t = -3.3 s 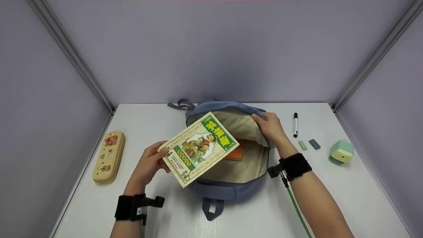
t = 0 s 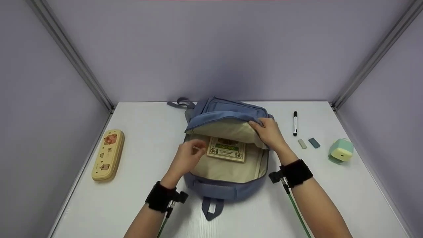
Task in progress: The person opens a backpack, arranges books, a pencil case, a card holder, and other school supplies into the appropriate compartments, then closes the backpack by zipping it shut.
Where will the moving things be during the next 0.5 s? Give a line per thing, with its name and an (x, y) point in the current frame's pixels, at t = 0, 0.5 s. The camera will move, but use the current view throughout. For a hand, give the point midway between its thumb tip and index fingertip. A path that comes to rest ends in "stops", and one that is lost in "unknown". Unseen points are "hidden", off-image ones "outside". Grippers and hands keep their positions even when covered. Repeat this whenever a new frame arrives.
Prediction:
left hand: (205, 147) (197, 128)

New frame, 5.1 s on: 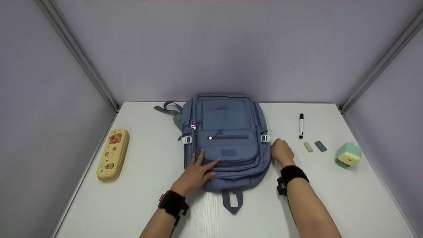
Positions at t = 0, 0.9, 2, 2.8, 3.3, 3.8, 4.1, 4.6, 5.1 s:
left hand: (216, 167) (216, 167) (216, 167) (219, 165) (218, 163) (218, 163) (219, 164) (222, 166) (236, 177)
right hand: (274, 147) (270, 145) (275, 164) (274, 166) (270, 171) (260, 175) (250, 178) (245, 180) (244, 180)

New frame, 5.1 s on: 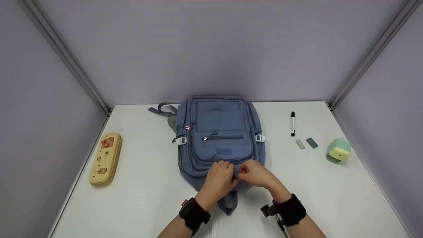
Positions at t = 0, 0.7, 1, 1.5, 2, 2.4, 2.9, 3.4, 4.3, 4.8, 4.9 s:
left hand: (232, 176) (229, 176) (229, 177) (227, 179) (212, 182) (206, 179) (208, 182) (208, 182) (190, 179) (180, 169) (179, 167)
right hand: (239, 178) (236, 172) (237, 172) (238, 171) (237, 172) (242, 172) (235, 173) (223, 176) (223, 178) stops

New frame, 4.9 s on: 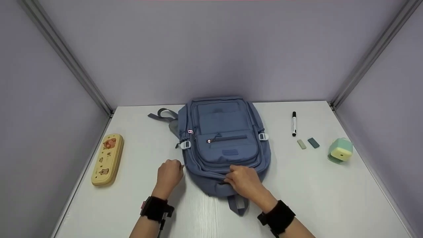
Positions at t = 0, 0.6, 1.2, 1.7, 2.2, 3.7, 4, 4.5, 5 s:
left hand: (180, 168) (178, 162) (176, 153) (176, 148) (188, 147) (183, 142) (183, 136) (186, 135) (185, 139)
right hand: (224, 180) (224, 181) (224, 181) (222, 182) (235, 167) unknown

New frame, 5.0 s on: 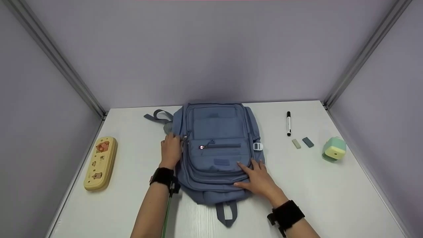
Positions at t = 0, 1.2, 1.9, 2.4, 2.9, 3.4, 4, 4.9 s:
left hand: (181, 141) (184, 141) (184, 144) (182, 155) (183, 162) (182, 171) (188, 182) (211, 179)

